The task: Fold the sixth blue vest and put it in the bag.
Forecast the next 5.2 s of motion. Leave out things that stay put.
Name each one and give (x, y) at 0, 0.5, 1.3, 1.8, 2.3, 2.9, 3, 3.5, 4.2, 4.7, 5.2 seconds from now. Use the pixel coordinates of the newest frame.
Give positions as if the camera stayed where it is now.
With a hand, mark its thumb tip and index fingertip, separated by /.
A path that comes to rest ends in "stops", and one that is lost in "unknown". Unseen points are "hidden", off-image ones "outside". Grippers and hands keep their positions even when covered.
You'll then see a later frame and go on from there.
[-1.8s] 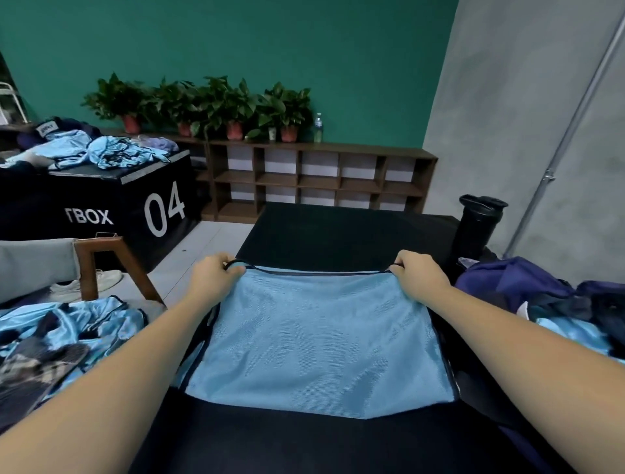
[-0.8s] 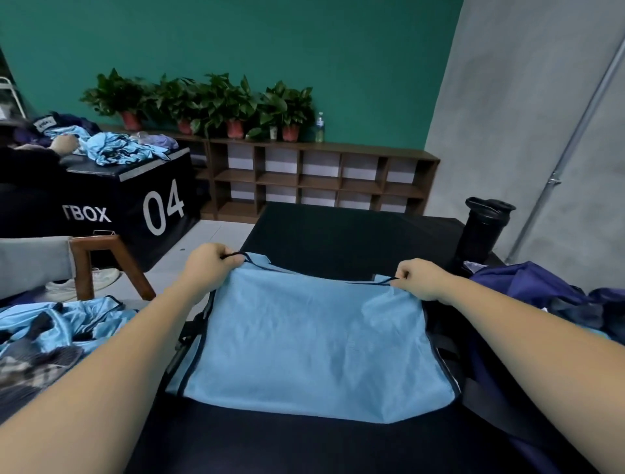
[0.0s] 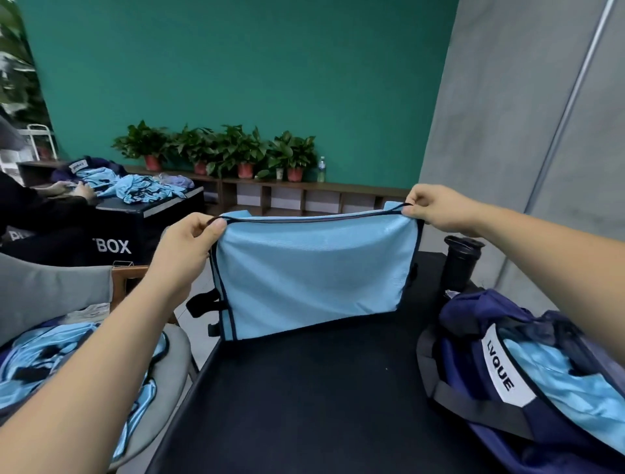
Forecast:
light blue vest with black trim: (312, 272) (285, 307) (312, 337) (319, 368) (327, 370) (337, 366) (337, 363) (351, 358) (340, 401) (336, 390) (331, 394)
left hand: (221, 217)/(224, 229) (179, 223)/(181, 237) (337, 410)/(337, 400) outside (357, 469)/(362, 451) (321, 434)/(335, 414) (300, 420)/(310, 407) (256, 379)/(263, 379) (284, 342)/(278, 344) (286, 327)/(276, 314) (306, 384)/(306, 377)
right hand: (402, 210)/(411, 211) (375, 225)/(368, 223) (395, 297)/(388, 297) (411, 330)/(395, 317) (377, 440)/(370, 442) (393, 436)/(390, 429) (397, 431)/(393, 423) (408, 408)/(416, 405) (410, 355)/(417, 363) (413, 354)/(411, 322) (362, 386)/(355, 382)

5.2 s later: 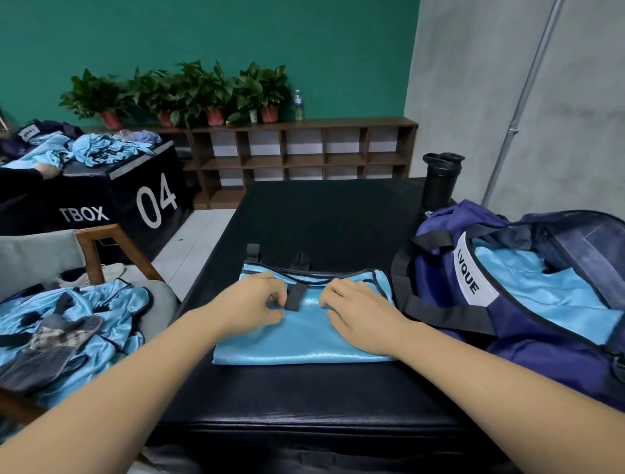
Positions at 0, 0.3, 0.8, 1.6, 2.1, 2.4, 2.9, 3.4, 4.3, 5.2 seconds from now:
light blue vest with black trim: (305, 321) (306, 320) (316, 320) (296, 325) (293, 332) (287, 328) (288, 326) (299, 345) (303, 319) (301, 319)
left hand: (279, 314)/(278, 308) (282, 313)/(294, 280) (299, 360)/(311, 325) (230, 313)/(235, 312) (272, 349)/(279, 339) (295, 434)/(299, 388) (278, 400)/(276, 385) (271, 355)/(266, 352) (263, 311)/(257, 304) (266, 312)/(261, 306)
right hand: (334, 310)/(328, 307) (334, 311)/(324, 284) (331, 310)/(331, 280) (353, 314)/(361, 318) (330, 358)/(333, 354) (324, 420)/(322, 385) (339, 390)/(343, 381) (334, 337)/(330, 329) (348, 300)/(343, 276) (331, 325)/(330, 292)

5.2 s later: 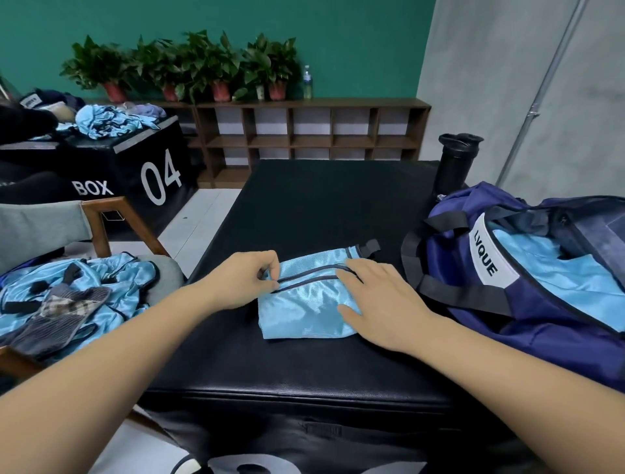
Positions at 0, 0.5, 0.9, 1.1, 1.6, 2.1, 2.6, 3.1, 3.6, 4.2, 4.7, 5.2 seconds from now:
light blue vest with black trim: (311, 296) (300, 318) (307, 333) (313, 335) (316, 321) (318, 328) (319, 331) (321, 332) (321, 348) (373, 322) (623, 206) (587, 244)
left hand: (275, 287)/(270, 282) (258, 341)/(247, 335) (267, 391)/(257, 359) (289, 424)/(296, 372) (291, 358)/(288, 350) (292, 313)/(289, 320) (278, 297)/(280, 323) (273, 303)/(253, 318) (270, 310)/(254, 324) (293, 275)/(279, 289) (442, 234)/(444, 240) (576, 267)/(579, 252)
right hand: (341, 302)/(341, 270) (320, 394)/(314, 353) (342, 399)/(357, 358) (349, 398)/(358, 364) (342, 382)/(349, 356) (351, 297)/(348, 311) (359, 297)/(377, 309) (312, 305)/(309, 280) (312, 353)/(313, 328) (365, 318)/(366, 293) (589, 200)/(576, 187) (545, 225)/(540, 216)

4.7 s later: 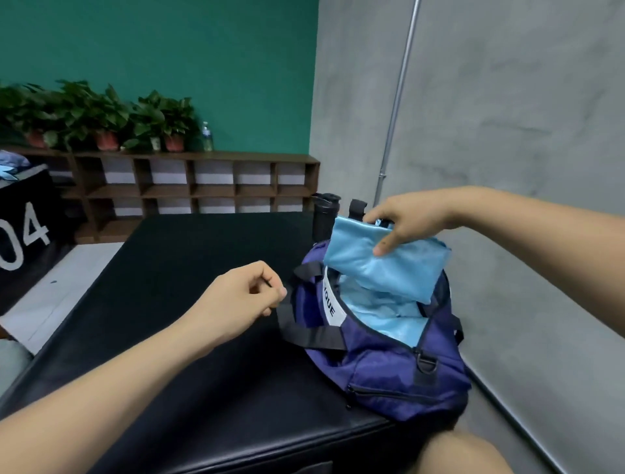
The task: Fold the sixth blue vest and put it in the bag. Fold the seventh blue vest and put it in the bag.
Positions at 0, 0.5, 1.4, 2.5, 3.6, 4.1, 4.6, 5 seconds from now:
light blue vest with black trim: (386, 260) (391, 283) (385, 287) (375, 298) stops
purple duffel bag: (381, 332) (381, 332) (390, 328) (395, 325) hidden hidden hidden hidden
left hand: (277, 290)/(279, 295) (385, 301)/(388, 289) (362, 296)/(385, 270) (324, 272)/(330, 266) outside outside outside outside
right hand: (373, 255)/(368, 245) (372, 268)/(368, 262) (402, 231)/(401, 238) (341, 247)/(335, 236) (56, 376)/(59, 362) stops

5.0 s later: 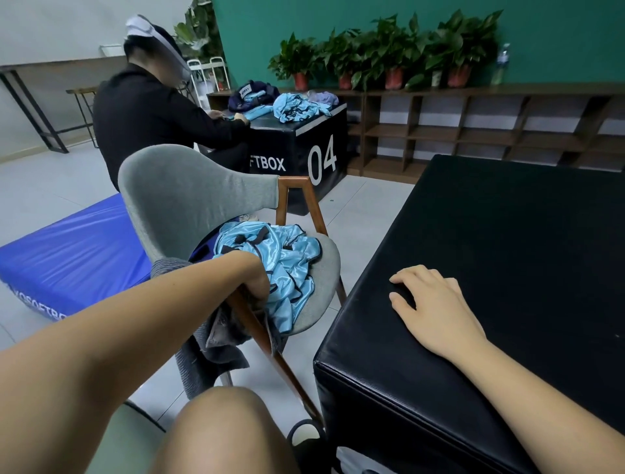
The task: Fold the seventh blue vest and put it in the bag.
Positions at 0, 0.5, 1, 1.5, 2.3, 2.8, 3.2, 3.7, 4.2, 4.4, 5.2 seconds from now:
light blue vest with black trim: (278, 269) (278, 269) (273, 268) (266, 227) hidden hidden hidden hidden hidden hidden hidden
left hand: (253, 314)/(244, 330) (261, 289)/(249, 287) (269, 237)/(267, 244) (285, 147)/(285, 149) unknown
right hand: (397, 292)/(394, 282) (397, 291)/(394, 282) (397, 292)/(394, 282) (399, 289)/(394, 276) outside unknown

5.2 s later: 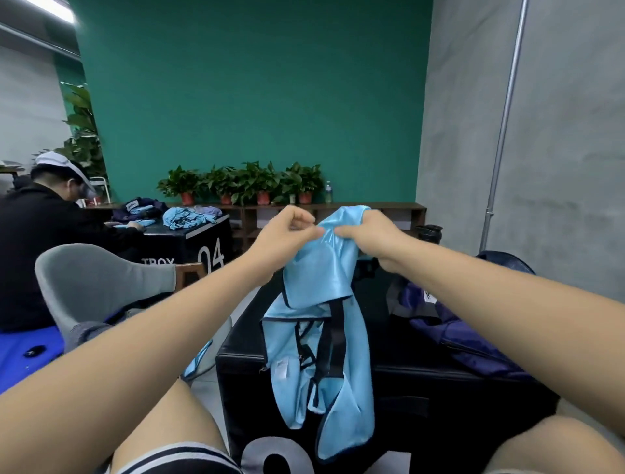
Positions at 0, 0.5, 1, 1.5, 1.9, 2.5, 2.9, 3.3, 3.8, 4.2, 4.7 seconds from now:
light blue vest with black trim: (322, 323) (353, 318) (355, 319) (310, 341) (308, 337) (354, 331) (371, 327) (361, 329) (334, 320) (349, 312) (333, 296)
left hand: (324, 229)/(314, 223) (313, 321)/(303, 306) (280, 282)/(277, 286) (282, 216)/(277, 218) (318, 200)/(316, 202) (338, 250)/(347, 262) (345, 312)/(342, 323) (282, 333)/(266, 328) (229, 264)/(234, 264) (228, 259)/(226, 251) (206, 209)/(198, 205)
right hand: (335, 231)/(337, 231) (349, 207)/(354, 209) (363, 217)/(368, 217) (330, 227)/(341, 248) (314, 242)/(318, 249) (356, 191)/(352, 197) (379, 171)/(380, 176) (414, 157)/(410, 164) (415, 158)/(406, 163) (422, 153)/(414, 156) (422, 125)/(414, 130)

